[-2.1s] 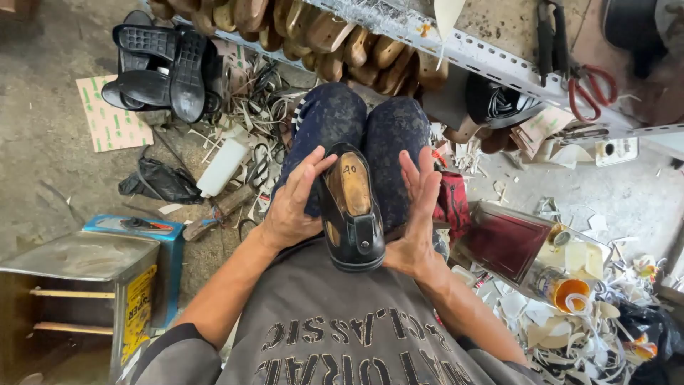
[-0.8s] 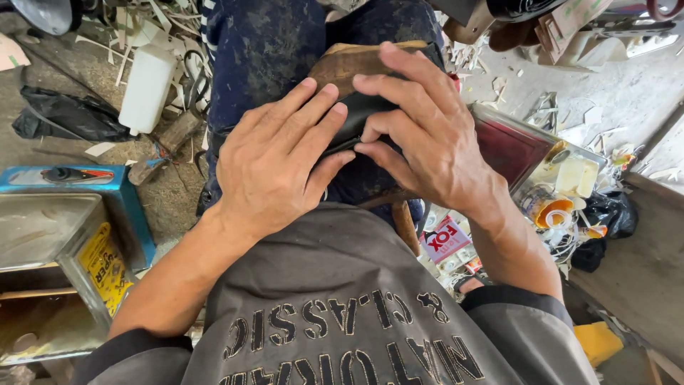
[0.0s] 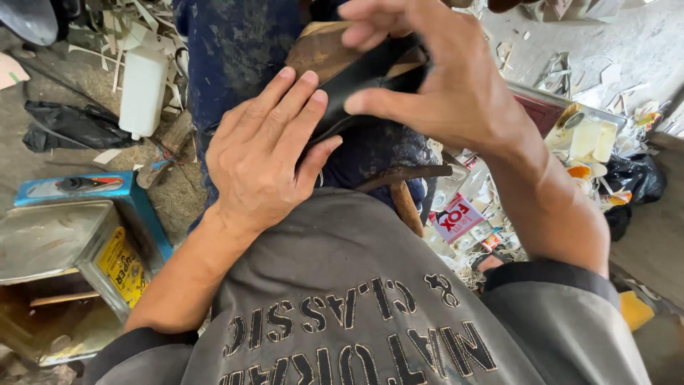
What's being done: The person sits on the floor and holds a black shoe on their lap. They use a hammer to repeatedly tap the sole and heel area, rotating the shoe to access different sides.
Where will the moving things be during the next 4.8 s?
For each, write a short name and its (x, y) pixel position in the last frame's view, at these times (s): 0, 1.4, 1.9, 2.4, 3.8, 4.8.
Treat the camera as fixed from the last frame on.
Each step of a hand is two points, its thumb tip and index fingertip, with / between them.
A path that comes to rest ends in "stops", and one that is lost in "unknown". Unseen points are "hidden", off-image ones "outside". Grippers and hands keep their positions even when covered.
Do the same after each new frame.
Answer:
black shoe on wooden last: (347, 77) (354, 75) (344, 84) (351, 140) (338, 69) (336, 64)
cobbler's hammer with wooden handle: (400, 180) (400, 180) (400, 180) (400, 180) (457, 206) (460, 184)
left hand: (338, 134)/(324, 94) (335, 134)/(322, 94) (336, 134)/(321, 95) (334, 156)/(280, 68) (327, 31)/outside (326, 36)/(279, 4)
right hand: (344, 106)/(351, 12) (360, 125)/(394, 73) (353, 127)/(367, 79) (451, 160)/(467, 159) (414, 187)/(429, 163) (415, 164)/(425, 143)

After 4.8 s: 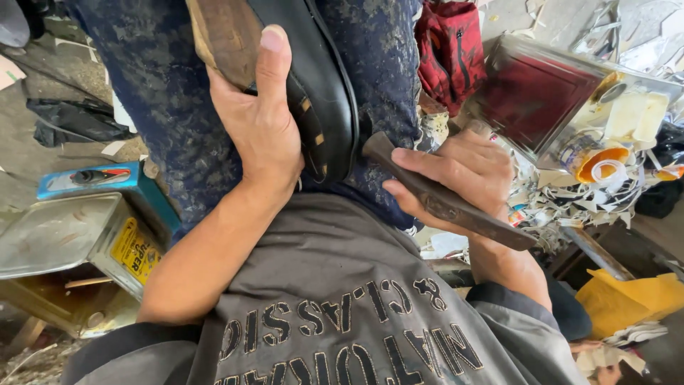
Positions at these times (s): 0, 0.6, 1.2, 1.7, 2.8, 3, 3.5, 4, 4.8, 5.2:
black shoe on wooden last: (294, 70) (297, 68) (291, 61) (288, 44) (280, 34) (278, 26) (279, 35) (283, 34) (285, 34) (290, 41)
cobbler's hammer with wooden handle: (444, 198) (459, 173) (446, 173) (454, 125) (441, 139) (446, 127) (446, 123) (451, 84) (437, 107) (453, 56)
left hand: (270, 44)/(221, 1) (277, 49)/(231, 18) (273, 44)/(243, 17) (277, 48)/(234, 18) (279, 62)/(240, 30) (279, 64)/(232, 27) (279, 69)/(233, 28) (285, 65)/(237, 26) (281, 66)/(243, 26) (288, 68)/(254, 29)
right hand: (389, 181)/(400, 155) (380, 157)/(389, 142) (386, 159)/(394, 130) (372, 132)/(372, 112) (374, 133)/(381, 100) (367, 111)/(375, 91) (374, 119)/(379, 86) (353, 84)/(361, 68) (367, 95)/(371, 65) (354, 85)/(358, 60)

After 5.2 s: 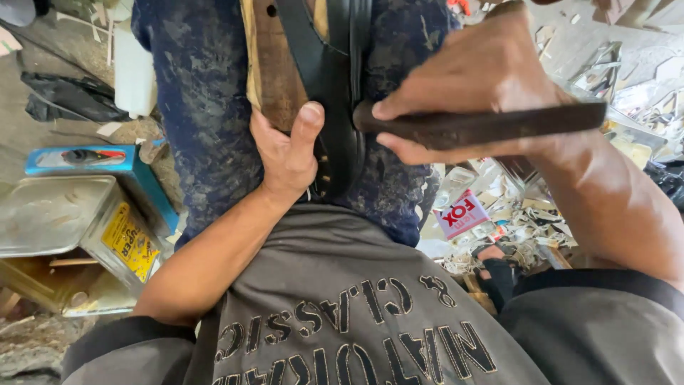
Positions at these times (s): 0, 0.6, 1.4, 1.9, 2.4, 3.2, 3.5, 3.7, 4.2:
black shoe on wooden last: (315, 75) (325, 133) (316, 134) (320, 132) (318, 129) (325, 140) (325, 133) (326, 132) (326, 125)
cobbler's hammer with wooden handle: (470, 123) (437, 201) (430, 180) (418, 192) (427, 183) (423, 187) (434, 181) (436, 166) (430, 192)
left hand: (311, 103)/(281, 57) (306, 115)/(295, 71) (298, 114)/(281, 49) (299, 112)/(279, 41) (303, 113)/(285, 47) (304, 118)/(292, 82) (309, 117)/(289, 86) (314, 119)/(295, 76) (311, 111)/(286, 85)
right hand: (377, 139)/(382, 115) (388, 188)/(398, 166) (361, 179)/(368, 157) (370, 177)/(384, 156) (366, 170)/(373, 148) (373, 171)/(389, 149) (371, 160)/(387, 142) (367, 143)/(381, 133) (382, 172)/(398, 148)

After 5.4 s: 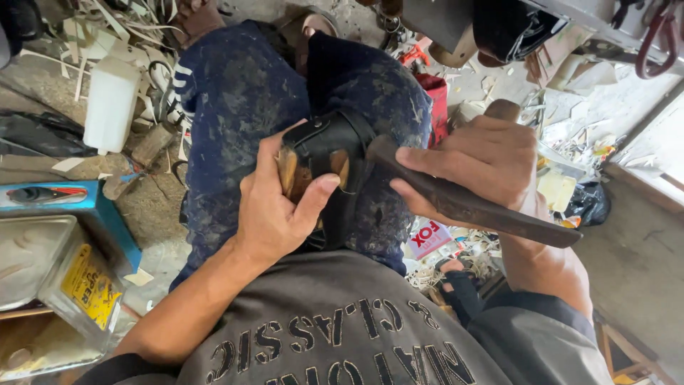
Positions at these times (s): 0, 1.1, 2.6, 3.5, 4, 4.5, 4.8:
black shoe on wooden last: (331, 169) (401, 172) (383, 184) (361, 176) (354, 184) (328, 145) (327, 142)
cobbler's hammer with wooden handle: (465, 199) (463, 260) (455, 267) (485, 266) (493, 276) (448, 263) (437, 261)
left hand: (328, 182)/(298, 128) (391, 146)/(370, 147) (380, 198)/(374, 184) (364, 224)/(364, 202) (325, 273)/(311, 230) (317, 135)/(311, 119) (314, 140)/(307, 116)
right hand: (394, 178)/(404, 155) (427, 232)/(449, 212) (416, 237)/(431, 220) (425, 246)/(440, 222) (418, 272)/(422, 244) (411, 244)/(423, 225) (399, 235)/(412, 221)

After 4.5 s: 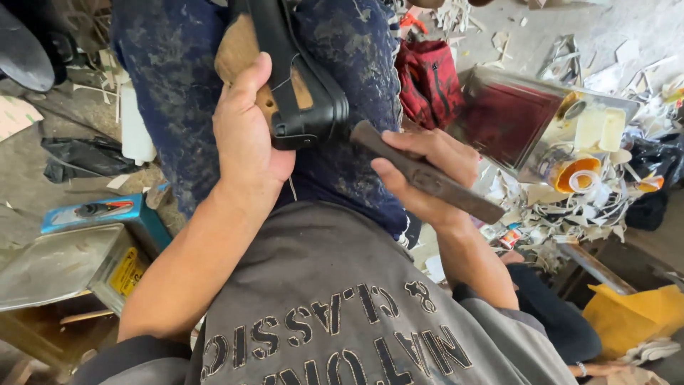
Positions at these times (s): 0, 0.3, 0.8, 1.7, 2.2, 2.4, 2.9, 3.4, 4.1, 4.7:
black shoe on wooden last: (283, 75) (279, 70) (279, 75) (283, 82) (281, 68) (285, 80) (295, 131) (289, 141) stops
cobbler's hammer with wooden handle: (425, 175) (407, 169) (408, 169) (399, 156) (395, 139) (398, 93) (418, 172) (387, 206) (391, 192) (384, 178)
left hand: (264, 60)/(263, 54) (259, 62)/(259, 52) (260, 73)/(265, 65) (280, 110)/(254, 66) (277, 109)/(254, 70) (282, 109)/(262, 70) (290, 102)/(267, 46) (265, 105)/(267, 60) (253, 94)/(277, 66) (263, 105)/(277, 67)
right hand: (379, 159)/(392, 140) (360, 146)/(373, 130) (363, 157)/(373, 136) (334, 146)/(347, 134) (341, 126)/(351, 109) (327, 112)/(334, 99) (369, 171)/(375, 154) (339, 198)/(349, 182) (342, 179)/(356, 159) (330, 170)/(339, 154)

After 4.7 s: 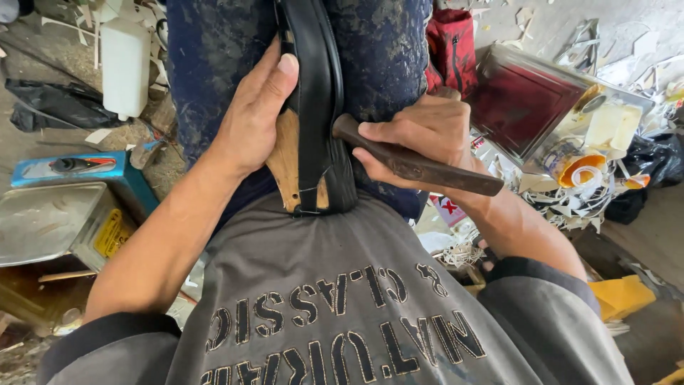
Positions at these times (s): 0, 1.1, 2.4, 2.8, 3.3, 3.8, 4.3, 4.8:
black shoe on wooden last: (310, 109) (313, 97) (313, 90) (310, 82) (310, 75) (314, 67) stops
cobbler's hammer with wooden handle: (415, 163) (418, 150) (445, 122) (430, 129) (464, 95) (459, 96) (457, 88) (475, 38)
left hand: (288, 65)/(301, 20) (291, 64)/(293, 10) (312, 62)/outside (308, 55)/outside (310, 52)/outside (312, 55)/outside (305, 54)/outside (308, 53)/outside
right hand: (356, 148)/(366, 131) (362, 130)/(374, 111) (364, 110)/(379, 89) (381, 116)/(396, 92) (369, 84)/(382, 64) (389, 91)/(399, 64) (391, 89)/(399, 56) (378, 56)/(387, 28)

